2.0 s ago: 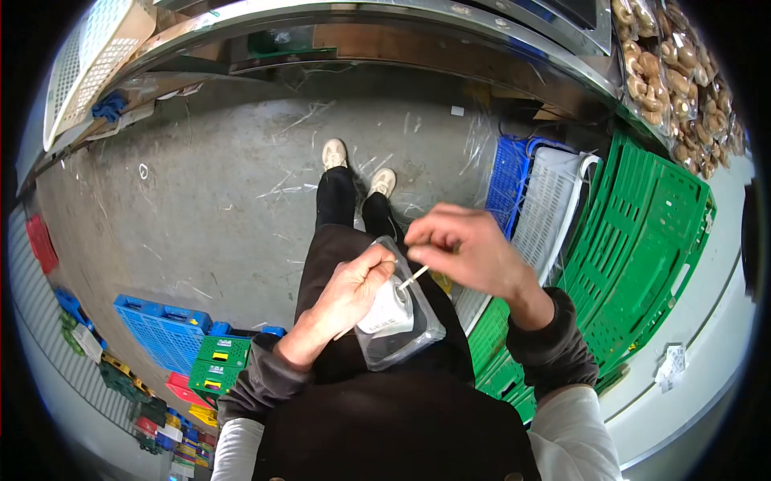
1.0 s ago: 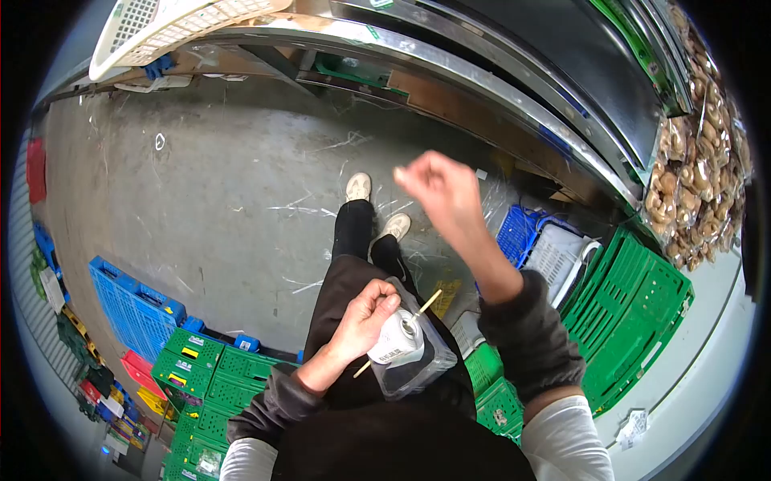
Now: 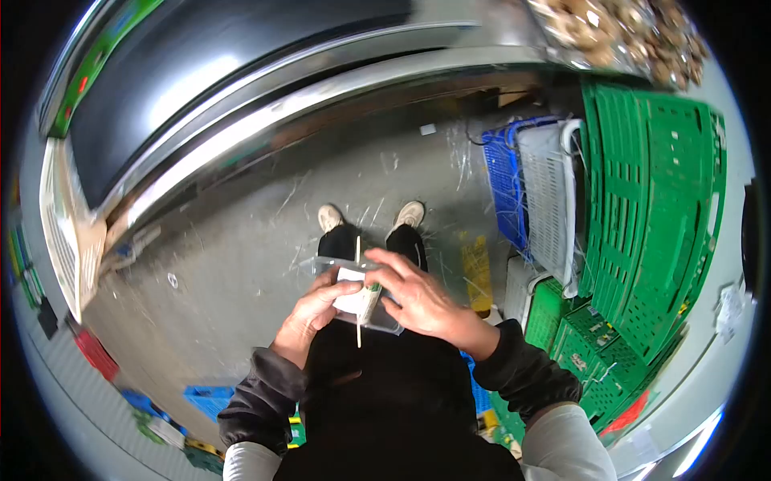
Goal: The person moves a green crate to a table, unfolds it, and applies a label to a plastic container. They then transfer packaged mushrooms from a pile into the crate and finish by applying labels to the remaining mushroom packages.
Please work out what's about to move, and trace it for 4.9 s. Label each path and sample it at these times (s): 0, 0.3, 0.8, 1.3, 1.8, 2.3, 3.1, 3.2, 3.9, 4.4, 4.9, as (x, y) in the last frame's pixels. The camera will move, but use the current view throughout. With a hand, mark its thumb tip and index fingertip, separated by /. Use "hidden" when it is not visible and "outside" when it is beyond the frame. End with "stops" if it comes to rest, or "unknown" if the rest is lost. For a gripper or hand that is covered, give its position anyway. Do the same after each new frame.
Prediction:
label roll on a stick in a clear tray: (358, 295) (448, 232) (430, 148) (432, 106) (432, 106) hidden hidden hidden hidden hidden hidden
strip of labels: hidden hidden hidden (421, 120) (520, 193) (623, 204) (642, 116) (648, 118) (659, 134) (662, 151) (654, 165)
left hand: (358, 282)/(359, 267) (431, 231)/(425, 227) (421, 157)/(414, 144) (407, 121)/(414, 109) (496, 204)/(497, 198) (590, 158)/(587, 168) (578, 84)/(584, 96) (586, 87)/(591, 97) (598, 101)/(603, 114) (603, 118)/(604, 132) (597, 135)/(594, 143)
right hand: (385, 301)/(371, 279) (447, 255)/(450, 243) (421, 166)/(426, 161) (414, 131)/(418, 129) (510, 202)/(512, 192) (606, 204)/(615, 177) (622, 118)/(613, 86) (628, 120)/(619, 85) (639, 137)/(632, 104) (639, 153)/(633, 118) (638, 167)/(627, 121)

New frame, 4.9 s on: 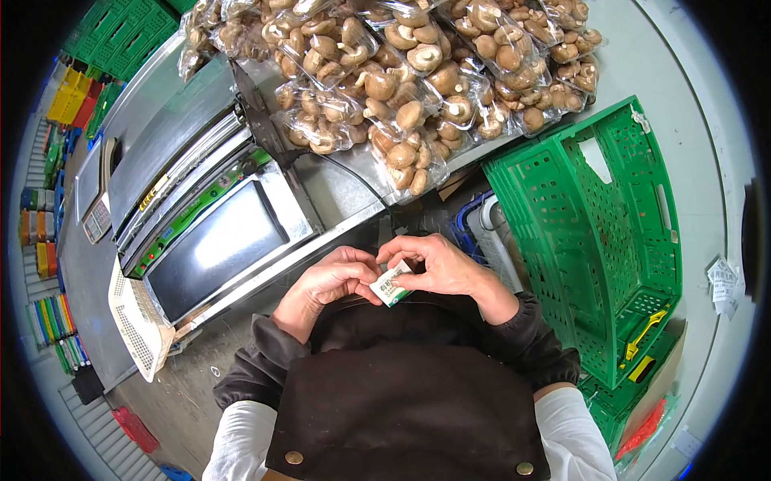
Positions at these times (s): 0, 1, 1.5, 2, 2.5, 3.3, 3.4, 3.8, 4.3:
strip of labels: (392, 284) (380, 283) (368, 250) (359, 245) (358, 238) (356, 242) (357, 243) (364, 239) (364, 239)
left hand: (374, 273)/(382, 274) (377, 267)/(378, 273) (355, 244)/(352, 251) (342, 245)/(343, 250) (357, 239)/(353, 252) (351, 235)/(349, 249) (348, 234)/(350, 245) (339, 252)/(347, 260) (343, 31)/(291, 11)
right hand: (399, 282)/(384, 261) (390, 282)/(387, 268) (359, 235)/(361, 233) (355, 221)/(367, 220) (355, 222)/(365, 220) (351, 224)/(363, 220) (350, 224)/(365, 220) (381, 237)/(396, 239) (526, 42)/(544, 18)

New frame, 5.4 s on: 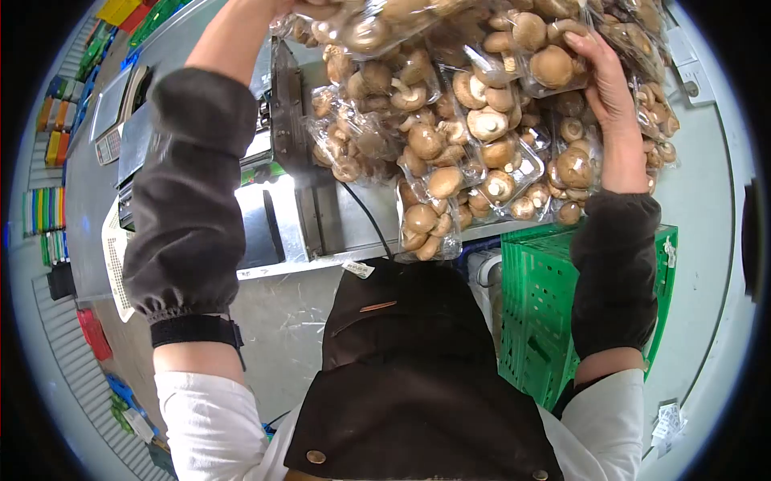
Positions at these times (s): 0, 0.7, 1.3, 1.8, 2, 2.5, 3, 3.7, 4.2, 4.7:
clear pack of mushrooms: hidden (412, 4) (632, 297) (622, 271) (624, 264) stops
clear pack of mushrooms: hidden hidden (618, 332) (614, 298) stops
clear pack of mushrooms: hidden (527, 6) (605, 342) (590, 310) (586, 331) (605, 328) stops
clear pack of mushrooms: hidden hidden hidden hidden hidden (713, 121) (678, 81) (652, 312) (588, 296) (589, 290)
clear pack of mushrooms: hidden hidden (650, 110) (650, 110) (650, 110) (650, 110) (650, 110) (622, 318) (575, 325) (592, 324)
clear pack of mushrooms: hidden hidden (645, 148) (645, 148) (645, 148) (645, 148) (655, 157) (562, 341) (556, 361) (565, 366)

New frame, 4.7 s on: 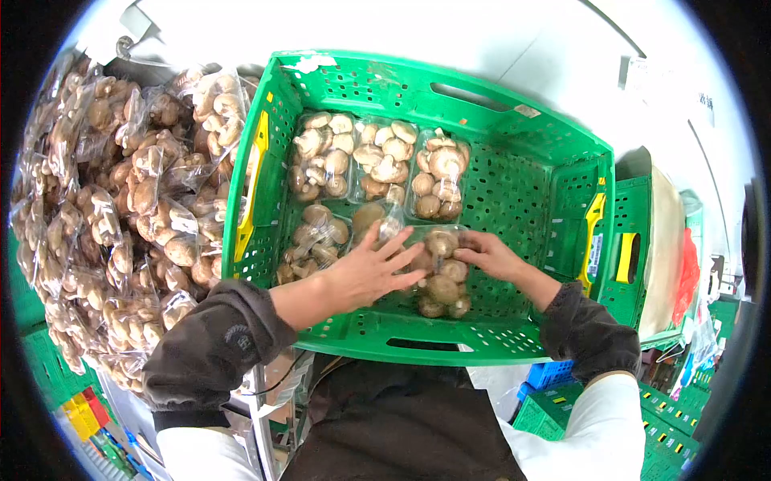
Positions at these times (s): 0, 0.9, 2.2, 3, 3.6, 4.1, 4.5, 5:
clear pack of mushrooms: (378, 234) (372, 260) (372, 260) (372, 260) (369, 257) (363, 251) stops
clear pack of mushrooms: (441, 273) (418, 276) (418, 276) (418, 276) (423, 265) (415, 270) (422, 274) (422, 274)
clear pack of mushrooms: (220, 114) (220, 114) (220, 114) (220, 114) (220, 114) (220, 114) (220, 114) (188, 91)
left hand: (376, 278)/(408, 259) (315, 283)/(331, 232) (317, 269)/(318, 247) (333, 277)/(334, 230) (366, 303)/(397, 254) (375, 273)/(396, 243) (161, 177)/(116, 153) (119, 182)/(100, 172)
right hand: (455, 252)/(448, 242) (406, 239)/(415, 232) (344, 210)/(320, 179) (389, 210)/(385, 192) (427, 279)/(441, 256) (435, 276)/(450, 253) (223, 113)/(237, 85) (196, 124)/(214, 59)

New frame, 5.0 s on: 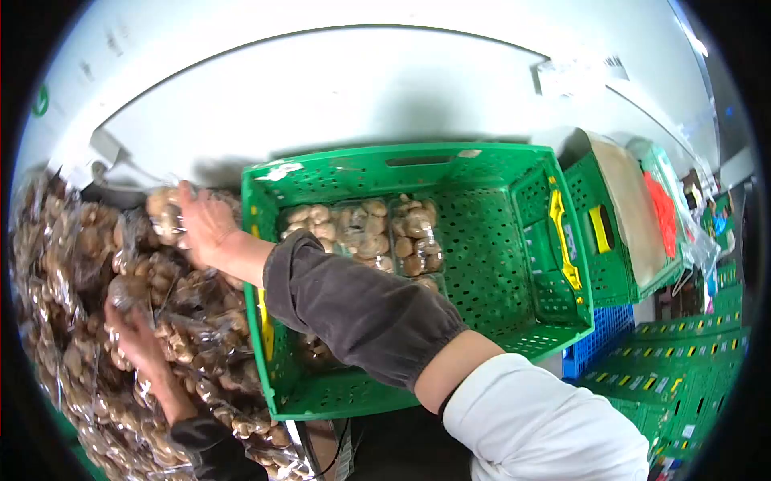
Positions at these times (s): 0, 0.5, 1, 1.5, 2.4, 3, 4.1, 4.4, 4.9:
clear pack of mushrooms: (429, 322) (429, 322) (429, 322) (429, 322) (429, 322) (429, 322) (435, 306) (420, 333) (420, 333)
clear pack of mushrooms: (181, 216) (491, 211) (504, 218) (498, 214) (493, 231) stops
clear pack of mushrooms: (130, 315) (452, 239) (462, 221) stops
clear pack of mushrooms: hidden hidden hidden hidden (176, 344) (167, 371) (485, 305) (467, 308) (467, 308)
clear pack of mushrooms: hidden hidden hidden hidden (195, 260) (220, 224) (522, 279) (516, 298) (510, 288)
left hand: (131, 308)/(108, 299) (430, 271)/(415, 217) (467, 266)/(482, 237) (483, 257)/(481, 220) (233, 358)/(189, 327) (176, 413)/(136, 393) (462, 344)/(464, 313) (521, 403)/(519, 388) outside
right hand: (193, 245)/(193, 182) (501, 224)/(514, 197) (507, 237)/(505, 197) (505, 221)/(515, 199) (204, 253)/(203, 215) (220, 223)/(222, 189) (497, 310)/(475, 274) (512, 301)/(503, 277) outside/(385, 478)

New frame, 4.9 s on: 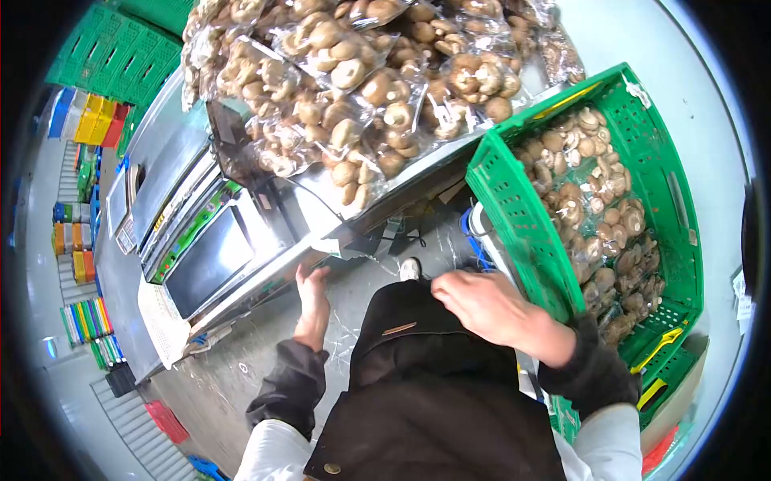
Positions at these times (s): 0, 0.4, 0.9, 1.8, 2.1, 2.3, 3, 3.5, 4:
strip of labels: (326, 248) (326, 248) (378, 272) (492, 241) (514, 251) (511, 226) (530, 260) (528, 268) (520, 250)
green and white label: hidden hidden (378, 266) (592, 191) (540, 159) stops
green and white label: hidden hidden hidden hidden hidden hidden (553, 257) (548, 266) (568, 216)
left hand: (324, 268)/(304, 262) (324, 262)/(324, 257) (373, 280)/(380, 269) (504, 198)/(505, 218) (526, 208)/(519, 230) (519, 175)/(518, 199) (537, 242)/(544, 244) (542, 259)/(538, 261) (527, 256)/(531, 251)
right hand: (440, 298)/(449, 291) (390, 268)/(392, 259) (387, 270)/(393, 243) (602, 194)/(607, 185) (539, 160)/(555, 141) (561, 162)/(579, 140) (560, 269)/(587, 226) (570, 270)/(573, 268) (566, 232)/(592, 201)

